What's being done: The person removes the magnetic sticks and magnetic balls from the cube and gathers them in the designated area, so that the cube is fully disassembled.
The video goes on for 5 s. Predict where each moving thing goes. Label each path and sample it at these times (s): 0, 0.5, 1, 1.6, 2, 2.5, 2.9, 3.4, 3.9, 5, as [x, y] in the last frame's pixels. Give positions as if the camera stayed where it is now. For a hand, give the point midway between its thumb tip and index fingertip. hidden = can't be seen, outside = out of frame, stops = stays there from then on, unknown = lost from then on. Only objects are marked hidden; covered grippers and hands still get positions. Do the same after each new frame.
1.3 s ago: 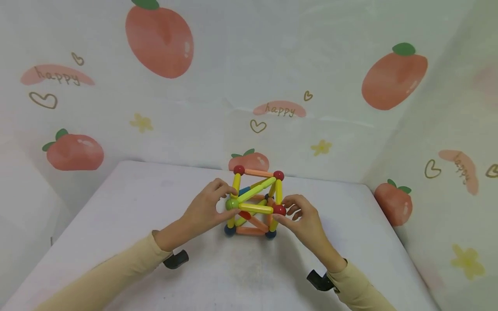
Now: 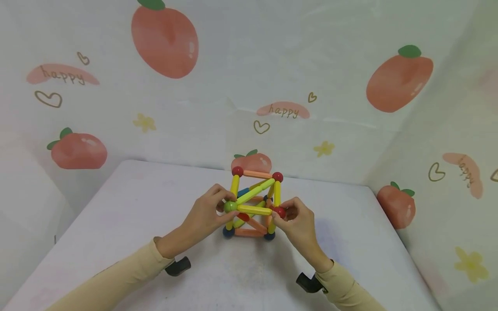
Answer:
red magnetic ball: [279, 213] [280, 211] [281, 212] [293, 207] [299, 199] [297, 199] [296, 196] [295, 193] [295, 196] [292, 188]
short red magnetic stick: hidden hidden hidden [283, 209] [290, 211] [295, 214] stops
right hand: [275, 213] [275, 211] [276, 212] [287, 206] [293, 199] [292, 195] [293, 196] [291, 193] [290, 198] [289, 190]

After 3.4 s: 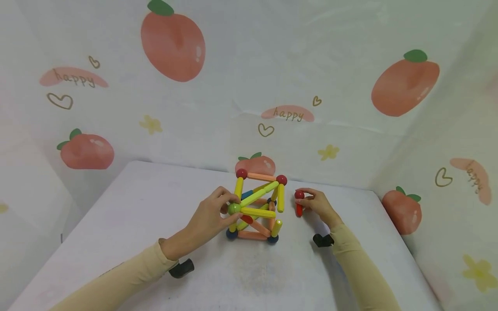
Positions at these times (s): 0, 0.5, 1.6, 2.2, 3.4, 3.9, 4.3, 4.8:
yellow magnetic stick: [258, 212] [258, 212] [258, 212] [258, 212] [255, 213] [255, 212] [257, 212] [276, 215]
right hand: [295, 196] [294, 201] [293, 193] [294, 193] [244, 212] [241, 212] [242, 210] [262, 205]

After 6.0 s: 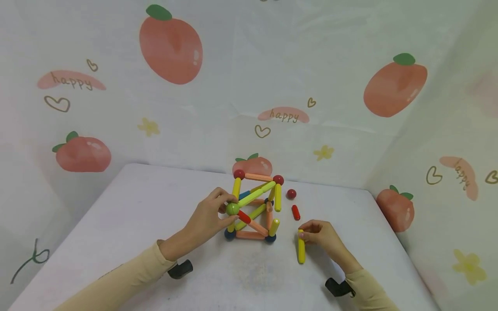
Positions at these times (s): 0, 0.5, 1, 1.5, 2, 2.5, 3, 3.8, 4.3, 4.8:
yellow magnetic stick: [274, 227] [274, 227] [274, 227] [274, 227] [274, 226] [277, 222] [277, 223] [278, 221] [293, 222] [307, 234]
right hand: [297, 234] [296, 237] [296, 237] [285, 230] [270, 229] [273, 227] [272, 228] [274, 226] [291, 219] [306, 226]

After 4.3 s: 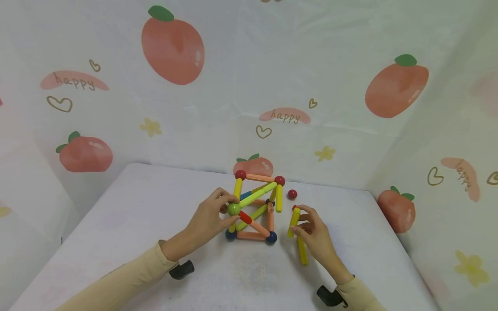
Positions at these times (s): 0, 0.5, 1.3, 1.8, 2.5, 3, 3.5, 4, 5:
yellow magnetic stick: [294, 222] [308, 234] [309, 249] stops
right hand: [291, 220] [307, 226] [305, 241] [304, 242] [305, 233] [280, 195] [277, 193] [278, 194] [283, 194]

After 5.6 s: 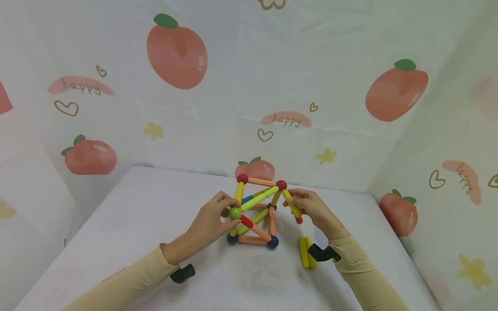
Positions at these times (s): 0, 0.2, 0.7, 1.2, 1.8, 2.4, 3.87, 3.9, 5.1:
yellow magnetic stick: [292, 204] [292, 206] [303, 212] [318, 241] [317, 250] stops
right hand: [286, 197] [287, 198] [300, 204] [314, 231] [312, 241] [310, 244] [293, 220] [290, 219] [273, 214]

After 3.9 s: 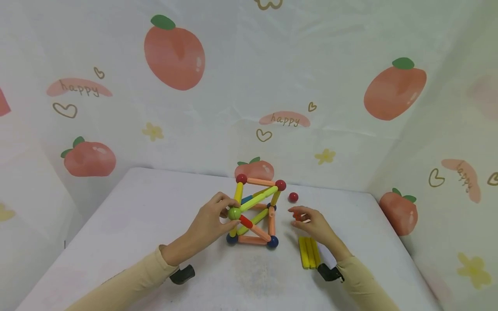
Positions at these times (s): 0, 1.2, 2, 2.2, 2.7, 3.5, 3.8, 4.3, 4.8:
peach magnetic stick: [272, 212] [277, 210] [298, 217] [308, 223] [324, 241] [323, 253] [322, 254] [322, 254] [320, 249]
right hand: [290, 218] [273, 214] [295, 214] [305, 216] [321, 232] [318, 244] [317, 244] [317, 245] [316, 240]

